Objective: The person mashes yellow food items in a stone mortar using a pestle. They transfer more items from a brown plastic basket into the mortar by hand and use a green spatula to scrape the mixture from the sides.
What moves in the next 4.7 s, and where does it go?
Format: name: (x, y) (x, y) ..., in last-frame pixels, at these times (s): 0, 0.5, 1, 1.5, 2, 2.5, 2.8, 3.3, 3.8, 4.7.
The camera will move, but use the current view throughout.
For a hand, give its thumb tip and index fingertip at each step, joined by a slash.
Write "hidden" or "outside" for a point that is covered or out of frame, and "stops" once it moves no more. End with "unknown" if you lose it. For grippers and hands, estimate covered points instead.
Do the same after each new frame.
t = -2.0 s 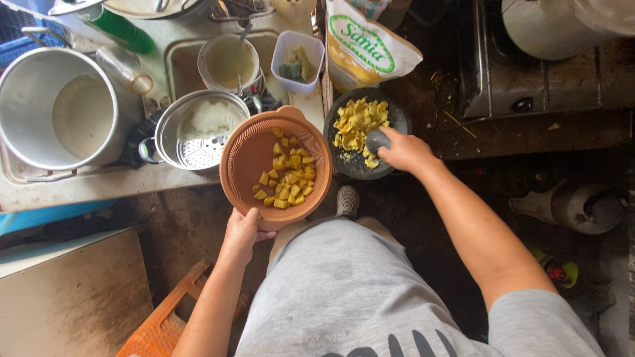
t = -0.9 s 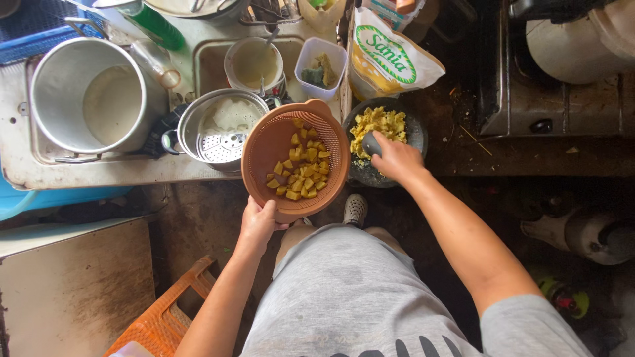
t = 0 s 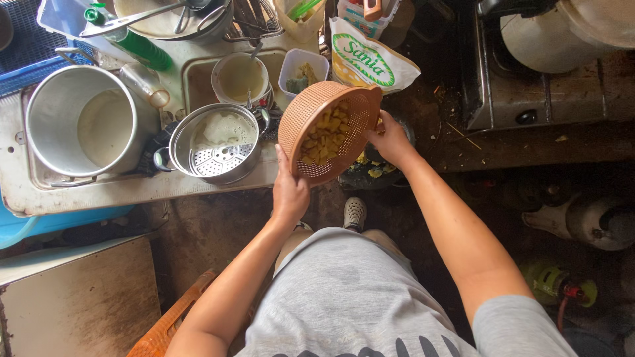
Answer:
brown plastic basket: (325, 133) (334, 122) (336, 123) (335, 123) (333, 122) (330, 125) (331, 125) (337, 126) (342, 122) (342, 121)
grey stone pestle: (383, 152) (397, 155) (397, 155) (397, 155) (389, 154) (382, 152) (395, 140) (393, 133) hidden hidden
handful of yellow food chunks: (327, 135) (338, 125) (338, 127) (339, 126) (346, 130) (349, 136) (352, 138) (352, 141) (343, 138) (340, 145)
left hand: (300, 178)/(273, 145) (311, 171)/(282, 144) (315, 170)/(285, 141) (312, 170)/(283, 140) (311, 168)/(282, 138) (309, 168)/(280, 139) (310, 169)/(282, 141) (312, 171)/(285, 141) (316, 168)/(291, 137) (317, 168)/(291, 138)
right hand: (364, 132)/(372, 111) (325, 152)/(350, 107) (330, 154)/(341, 115) (344, 146)/(338, 130) (365, 157)/(370, 131) (388, 170)/(388, 144) (398, 151)/(409, 132) (400, 137)/(412, 114) (338, 137)/(354, 109) (332, 153)/(345, 121)

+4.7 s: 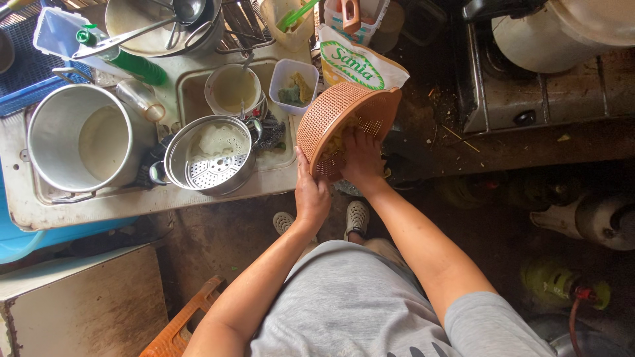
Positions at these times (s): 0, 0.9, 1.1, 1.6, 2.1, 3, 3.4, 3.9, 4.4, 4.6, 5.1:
brown plastic basket: (344, 128) (327, 130) (315, 137) (288, 152) (284, 157) (280, 159) (278, 158) (277, 163) stops
handful of yellow food chunks: (342, 152) (365, 163) stops
left hand: (319, 175)/(293, 145) (306, 173)/(276, 149) (298, 178)/(265, 157) (275, 201)/(266, 191) (271, 205)/(263, 195) (267, 207)/(262, 199) (265, 207)/(261, 198) (264, 210)/(260, 201) stops
right hand: (335, 159)/(348, 127) (402, 152)/(403, 133) (380, 181)/(380, 163) (410, 158)/(420, 136) (409, 164)/(426, 139) (397, 158)/(400, 129) (403, 146)/(404, 117) (394, 147)/(393, 117) (393, 147)/(393, 122) (404, 165)/(403, 136) (400, 160)/(400, 131)

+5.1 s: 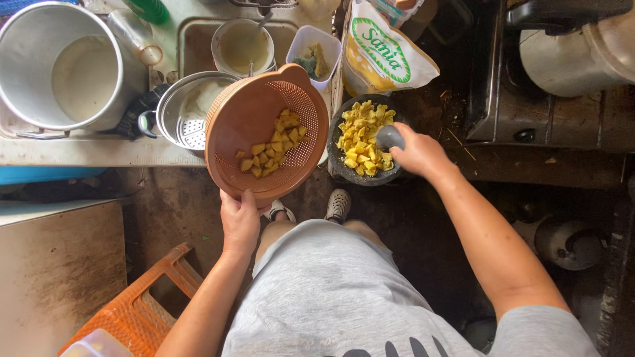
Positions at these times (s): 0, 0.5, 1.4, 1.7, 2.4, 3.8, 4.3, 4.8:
grey stone pestle: (391, 139) (381, 133) (379, 140) (374, 134) (379, 157) (390, 143) (403, 149) (391, 137)
right hand: (393, 152)/(397, 123) (383, 142)/(383, 116) (387, 154)/(385, 128) (378, 149)/(377, 122) (379, 180)/(378, 149) (389, 153)/(394, 128) (400, 157)/(409, 134) (391, 148)/(397, 124)

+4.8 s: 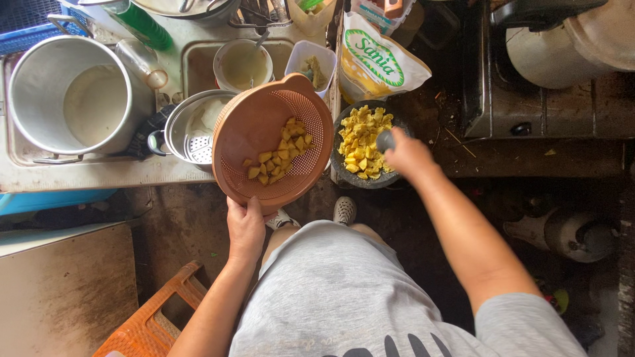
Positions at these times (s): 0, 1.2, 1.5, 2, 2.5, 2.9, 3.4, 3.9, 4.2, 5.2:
grey stone pestle: (387, 143) (376, 152) (382, 168) (369, 155) (359, 152) (362, 142) (377, 138) (368, 143) (362, 143) (377, 159)
right hand: (388, 154)/(392, 130) (383, 159)/(381, 136) (384, 182)/(379, 156) (373, 171)/(372, 144) (363, 166)/(359, 137) (367, 157)/(366, 136) (383, 153)/(381, 131) (369, 158)/(367, 130) (367, 157)/(364, 132) (379, 169)/(376, 143)

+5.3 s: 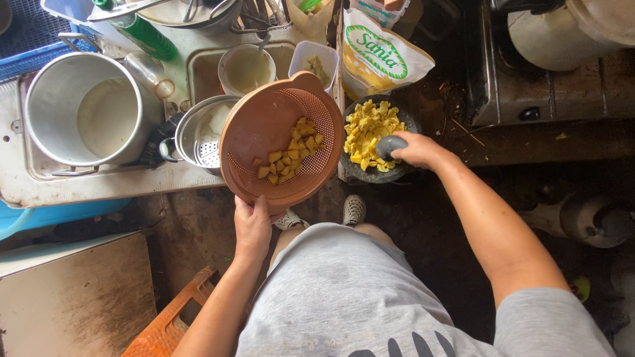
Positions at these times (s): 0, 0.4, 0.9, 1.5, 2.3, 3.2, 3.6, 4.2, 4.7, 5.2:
grey stone pestle: (392, 147) (384, 150) (384, 141) (383, 149) (382, 152) (391, 147) (372, 162) (369, 167) (379, 153) (382, 152)
right hand: (392, 155)/(392, 133) (383, 165)/(386, 136) (385, 158)/(381, 131) (385, 158)/(389, 135) (384, 168)/(387, 139) (395, 162)/(398, 133) (377, 179)/(375, 147) (375, 187)/(364, 157) (388, 171)/(378, 143) (383, 162)/(382, 137)

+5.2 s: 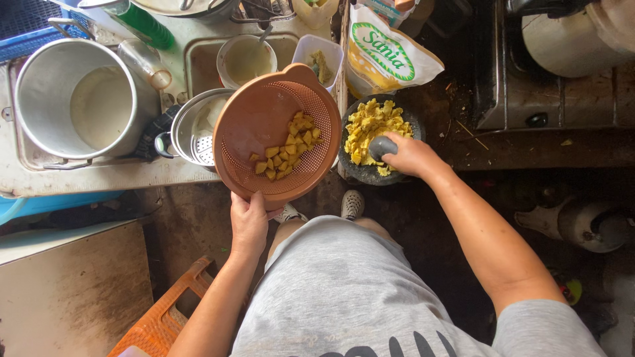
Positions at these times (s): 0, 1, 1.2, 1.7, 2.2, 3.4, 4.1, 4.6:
grey stone pestle: (384, 148) (372, 143) (369, 153) (371, 155) (375, 144) (389, 147) (370, 145) (380, 148)
right hand: (384, 158)/(384, 133) (381, 160)/(373, 131) (377, 169)/(361, 144) (374, 172)/(364, 146) (379, 157)/(371, 131) (391, 158)/(393, 127) (376, 158)/(374, 130) (379, 157)/(384, 130)

